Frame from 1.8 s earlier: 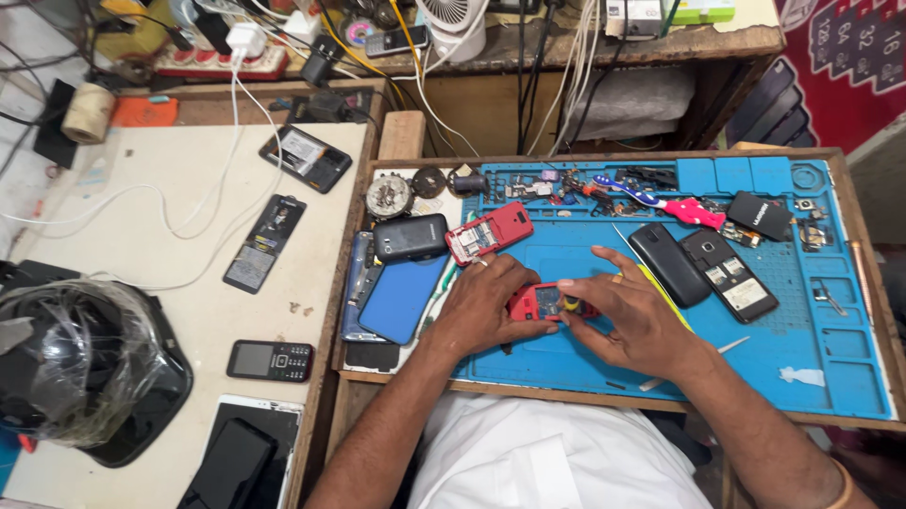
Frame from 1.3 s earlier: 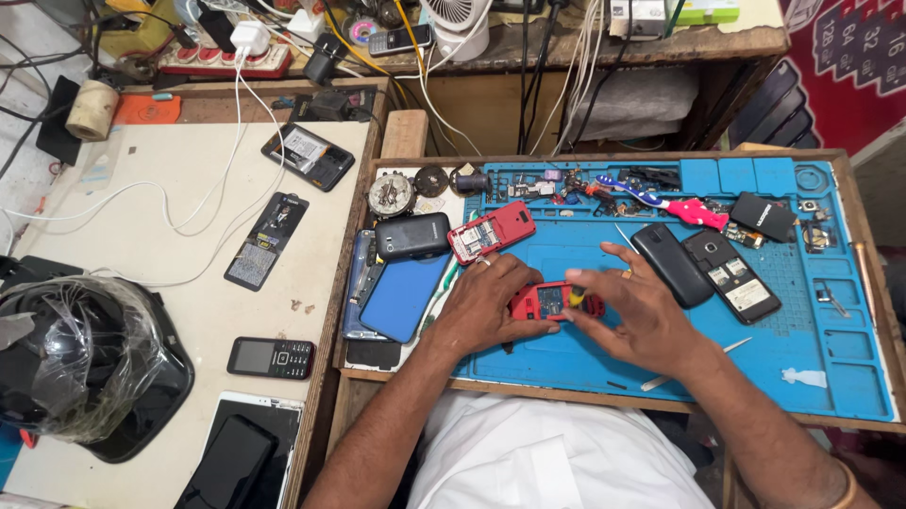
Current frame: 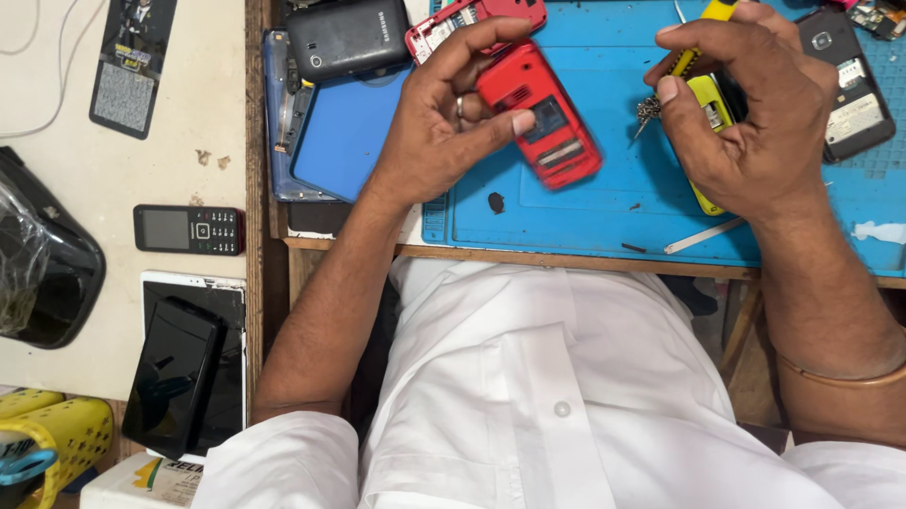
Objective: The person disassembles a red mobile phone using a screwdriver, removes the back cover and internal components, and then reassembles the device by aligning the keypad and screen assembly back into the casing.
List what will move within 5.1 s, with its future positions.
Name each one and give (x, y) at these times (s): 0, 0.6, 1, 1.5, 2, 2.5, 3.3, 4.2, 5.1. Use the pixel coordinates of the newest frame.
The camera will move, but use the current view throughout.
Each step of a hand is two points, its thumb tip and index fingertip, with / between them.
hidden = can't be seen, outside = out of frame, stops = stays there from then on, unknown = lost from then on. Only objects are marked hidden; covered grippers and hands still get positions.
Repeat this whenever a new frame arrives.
red mobile phone with open back: (539, 116) (530, 121) (534, 125) (532, 128) (540, 142) (548, 156) (549, 148) (542, 140) (541, 139)
yellow and black screwdriver: (687, 59) (664, 72) (663, 79) (661, 81) (696, 44) (745, 38) (723, 43) (640, 100) (636, 117)
left hand: (527, 119)/(517, 37) (529, 120)/(521, 53) (531, 126)/(530, 53) (531, 122)/(529, 50) (539, 142)/(546, 59) (546, 158)/(556, 75) (548, 175)/(586, 87) (544, 173)/(576, 99) (559, 176)/(573, 107)
right hand: (679, 77)/(674, 54) (664, 100)/(656, 77) (662, 104)/(659, 81) (651, 104)/(647, 76) (674, 79)/outside (696, 77)/outside (691, 67)/outside (624, 128)/(674, 52) (618, 150)/(660, 82)

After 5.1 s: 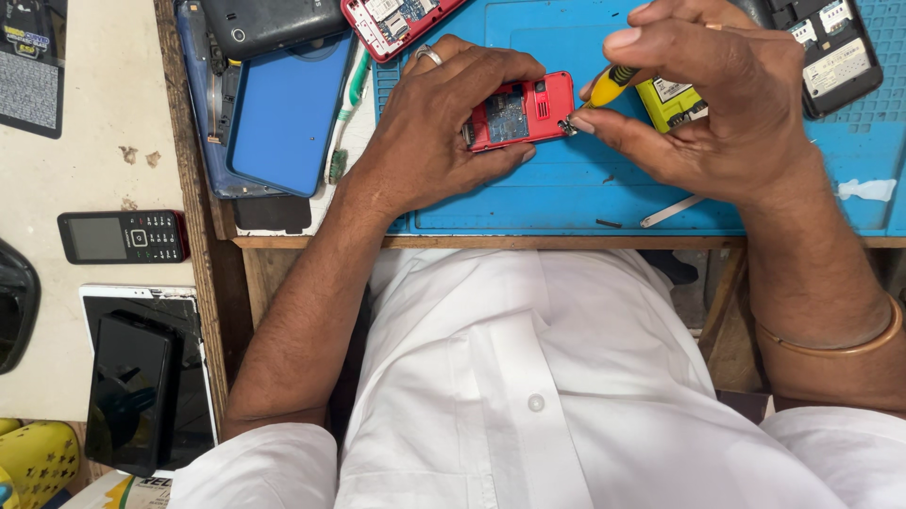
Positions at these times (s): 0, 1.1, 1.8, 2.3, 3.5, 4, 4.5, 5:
red mobile phone with open back: (504, 116) (533, 117) (533, 117) (523, 135) (498, 137) (507, 126) (457, 93) (428, 81)
yellow and black screwdriver: (607, 88) (615, 86) (641, 78) (672, 42) (672, 46) (624, 253) (663, 442) (618, 139)
left hand: (528, 155)/(537, 78) (565, 185)/(541, 135) (658, 328)/(639, 276) (552, 177)/(536, 93) (540, 160)/(505, 93) (547, 159)/(511, 84) (519, 117)/(447, 23) (487, 98)/(406, 5)
right hand: (590, 125)/(631, 47) (603, 108)/(640, 22) (612, 110)/outside (645, 79)/outside (645, 74)/outside (614, 221)/(635, 222) (605, 384)/(606, 361) (601, 142)/(629, 80)

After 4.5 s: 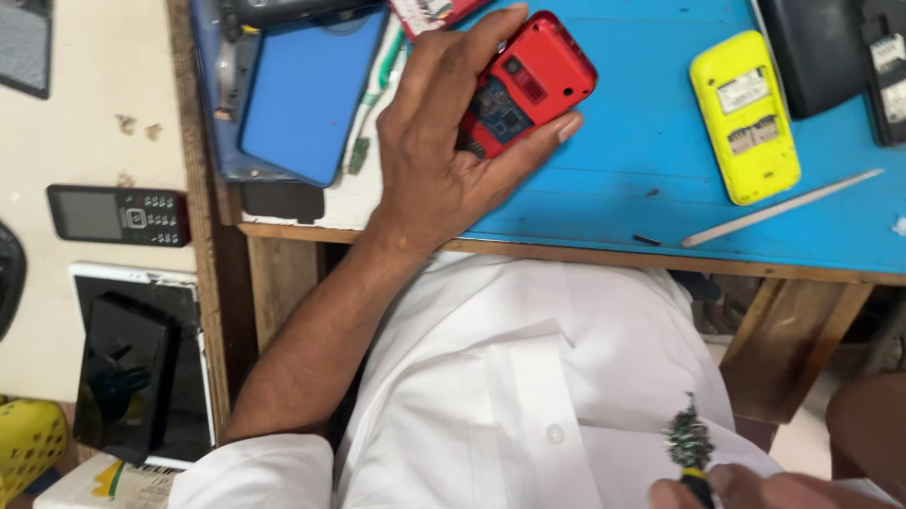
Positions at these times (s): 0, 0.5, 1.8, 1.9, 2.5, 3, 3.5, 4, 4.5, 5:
red mobile phone with open back: (512, 96) (480, 79) (516, 121) (519, 134) (531, 154) (485, 87) (480, 89) (535, 138) (550, 151) (551, 148)
yellow and black screwdriver: (697, 485) (677, 162) (703, 118) (708, 120) (764, 94) (775, 86) (782, 84) (803, 81) (811, 83) (849, 38)
left hand: (571, 127)/(512, 18) (539, 102)/outside (564, 161)/(536, 38) (566, 175)/(547, 53) (566, 191)/(569, 82) (530, 127)/(491, 9) (536, 125)/outside (576, 181)/(566, 68) (579, 188)/(586, 89) (578, 189)/(584, 92)
right hand: (632, 414)/(642, 395) (653, 161)/(705, 102) (674, 127)/(764, 29) (679, 130)/(781, 23) (719, 116)/(891, 7) (723, 112)/(901, 3) (728, 115)/(725, 107) (744, 111)/outside (749, 109)/outside (784, 78)/outside

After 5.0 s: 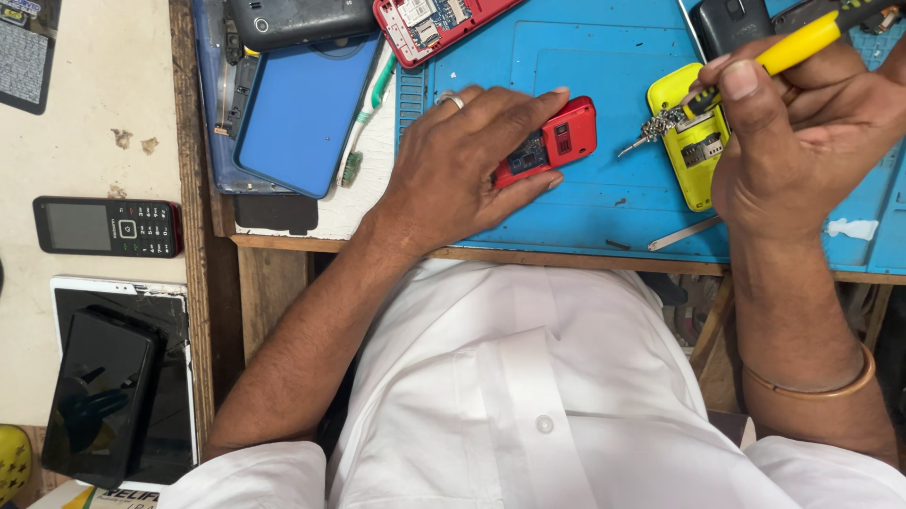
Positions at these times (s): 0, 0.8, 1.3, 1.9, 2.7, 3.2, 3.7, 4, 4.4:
red mobile phone with open back: (532, 148) (556, 120) (555, 122) (552, 118) (525, 116) (520, 129) (513, 109) stops
yellow and black screwdriver: (790, 51) (707, 77) (659, 103) (674, 89) (768, 47) (617, 120) (577, 139) (584, 139) (585, 139)
left hand: (557, 188)/(562, 95) (565, 176)/(557, 162) (571, 200)/(543, 170) (562, 187)/(546, 158) (563, 148)/(529, 45) (519, 113)/(520, 31) (509, 105)/(482, 25) (529, 116)/(467, 27) (526, 116)/(467, 22)
right hand: (737, 86)/outside (676, 111)/(835, 14) (629, 130)/(743, 24) (650, 111)/outside (708, 73)/(760, 27) (582, 145)/(587, 123) (533, 216)/(550, 157) (547, 201)/(556, 151) (561, 191)/(561, 156)

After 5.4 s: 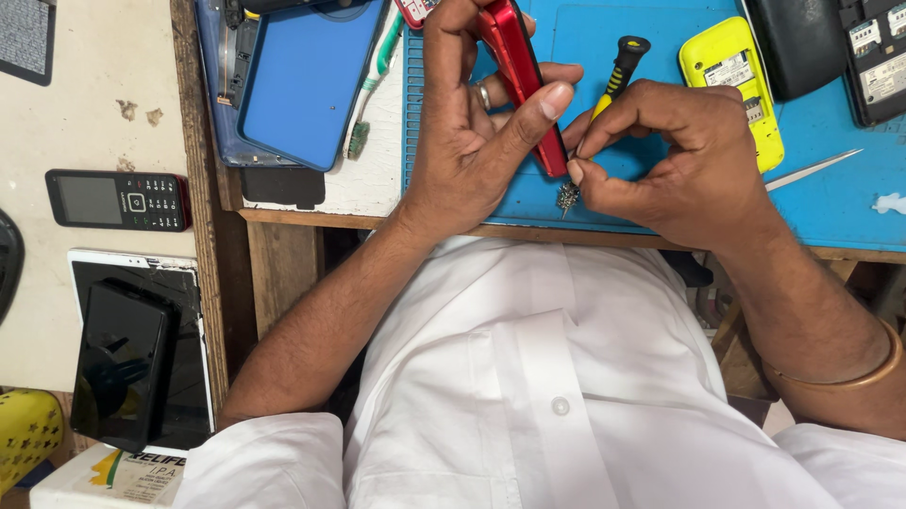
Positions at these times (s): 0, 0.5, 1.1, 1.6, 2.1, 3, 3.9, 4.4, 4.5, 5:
red mobile phone with open back: (525, 82) (515, 79) (518, 81) (520, 81) (519, 79) (535, 88) (541, 98) stops
yellow and black screwdriver: (603, 107) (607, 116) (605, 121) (603, 128) (604, 129) (633, 76) (633, 82) (636, 78) (638, 77) (643, 82)
left hand: (555, 101)/(492, 5) (530, 70)/outside (538, 81)/outside (539, 83)/(488, 1) (543, 78)/outside (526, 76)/(504, 9) (542, 81)/(511, 11) (546, 89)/(512, 16) stops
right hand: (575, 165)/(591, 155) (567, 169)/(584, 151) (570, 170)/(590, 155) (568, 167)/(586, 165) (575, 159)/(591, 167) (605, 126)/(617, 110) (608, 136)/(614, 116) (611, 133)/(618, 123) stops

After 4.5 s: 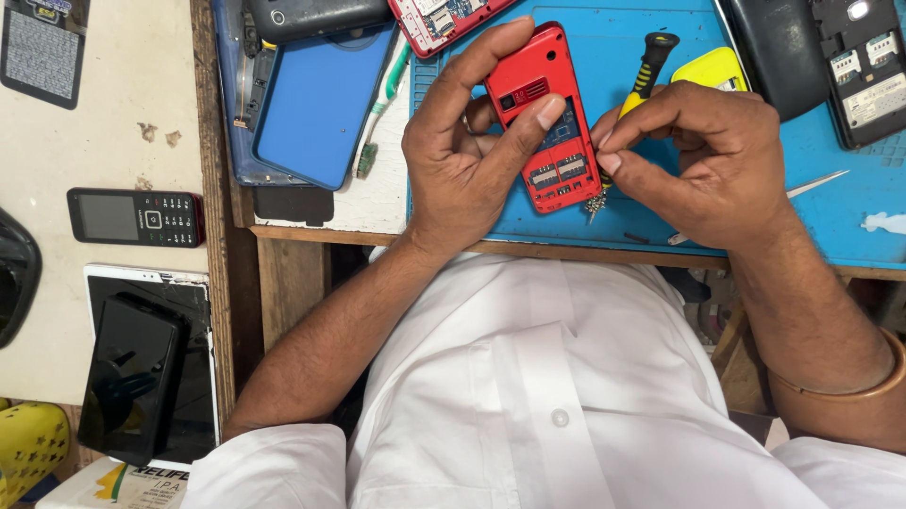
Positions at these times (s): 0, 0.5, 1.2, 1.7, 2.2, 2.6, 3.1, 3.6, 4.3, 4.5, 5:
red mobile phone with open back: (545, 119) (546, 122) (547, 118) (560, 116) (555, 115) (564, 113) (570, 107) (583, 106) (594, 93) stops
yellow and black screwdriver: (631, 105) (636, 109) (638, 109) (699, 58) (706, 64) (680, 80) (661, 96) (653, 114) (698, 73) (682, 81) (645, 120)
left hand: (547, 114)/(515, 49) (544, 115)/(515, 46) (542, 111)/(515, 44) (576, 121)/(552, 40) (595, 203)/(573, 48) (584, 210)/(585, 51) (574, 199)/(594, 46) (568, 191)/(595, 47) (537, 164)/(563, 57) (533, 166)/(561, 61) (558, 160)/(567, 65)
right hand: (610, 155)/(616, 146) (610, 161)/(618, 149) (614, 162)/(621, 149) (682, 91)/(675, 80) (681, 87)/outside (657, 104)/(762, 13) (634, 129)/(717, 45) (627, 134)/(695, 61) (662, 113)/(796, 9) (650, 114)/(774, 29) (629, 137)/(692, 91)

